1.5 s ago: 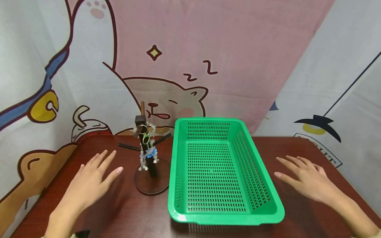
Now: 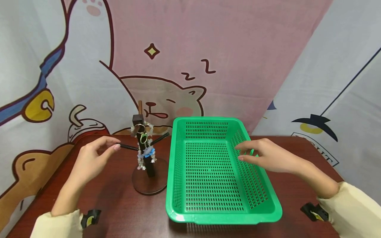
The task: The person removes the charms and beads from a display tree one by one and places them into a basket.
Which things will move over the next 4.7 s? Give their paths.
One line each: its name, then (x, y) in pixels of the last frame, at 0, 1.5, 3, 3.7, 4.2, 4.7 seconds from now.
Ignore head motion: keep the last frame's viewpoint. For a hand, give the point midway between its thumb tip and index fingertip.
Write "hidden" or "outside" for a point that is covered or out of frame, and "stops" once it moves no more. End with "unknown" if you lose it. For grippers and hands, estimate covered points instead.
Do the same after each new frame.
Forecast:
blue charm keychain: (148, 148) (148, 148) (147, 148) (147, 149) (145, 150) (142, 154)
right hand: (241, 155) (175, 150) (148, 132) (149, 133) (148, 136) (147, 140)

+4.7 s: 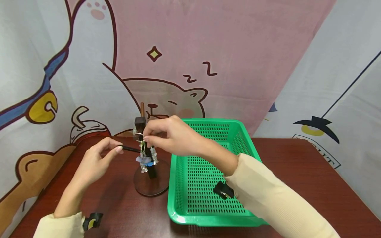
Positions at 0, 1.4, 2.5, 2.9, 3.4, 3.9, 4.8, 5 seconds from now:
blue charm keychain: (145, 156) (160, 160) (196, 148) (197, 155) (195, 164) stops
right hand: (149, 142) (167, 142) (203, 137) (204, 144) (203, 153) (204, 152) (197, 148) (194, 149)

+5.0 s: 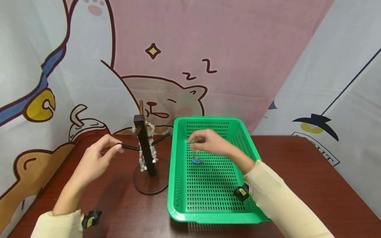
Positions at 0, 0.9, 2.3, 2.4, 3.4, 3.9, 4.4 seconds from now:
clear bead bracelet: (153, 151) (153, 151) (152, 151) (152, 151) (158, 150) (162, 147) (165, 144)
right hand: (193, 147) (169, 154) (156, 158) (156, 158) (162, 153) (164, 149) (168, 146)

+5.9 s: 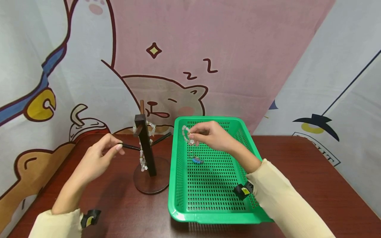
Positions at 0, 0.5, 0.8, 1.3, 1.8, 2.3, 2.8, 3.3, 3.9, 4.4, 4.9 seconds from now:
clear bead bracelet: (189, 136) (196, 142) (197, 149) (197, 155) (193, 173) stops
left hand: (125, 146) (125, 146) (125, 146) (125, 147) (126, 147) (125, 146) (125, 146) (125, 146) (125, 145) (121, 139) (131, 138)
right hand: (193, 138) (201, 144) (202, 150) (203, 155) (204, 155) (200, 151) (190, 145) (178, 139) (170, 137) stops

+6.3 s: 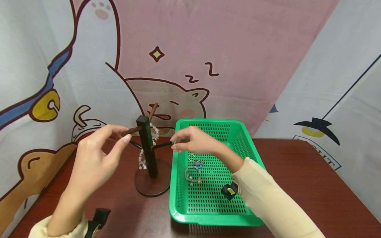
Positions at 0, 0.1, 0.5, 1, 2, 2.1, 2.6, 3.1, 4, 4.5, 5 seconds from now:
clear bead bracelet: (154, 132) (154, 132) (154, 132) (154, 132) (154, 132) (154, 132) (155, 137) (155, 137) (160, 132) (167, 129) (173, 125)
left hand: (132, 135) (131, 134) (124, 129) (120, 126) stops
right hand: (175, 147) (176, 147) (180, 147) (181, 148) (168, 143) (166, 143) (159, 142) (160, 142) (171, 135) (177, 132) (184, 128)

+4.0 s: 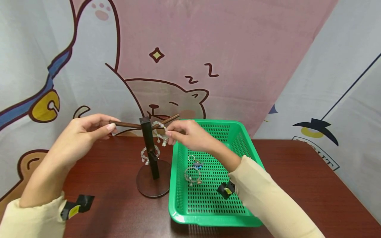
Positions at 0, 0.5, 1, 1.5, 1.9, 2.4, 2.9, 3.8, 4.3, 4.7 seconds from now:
clear bead bracelet: (160, 133) (166, 129) (173, 126) (179, 123) (183, 130) (190, 139) (193, 147) (195, 159) (194, 176) (194, 176)
right hand: (170, 136) (177, 133) (184, 129) (189, 126) (196, 129) (202, 137) (205, 145) (204, 157) (206, 154) (204, 149)

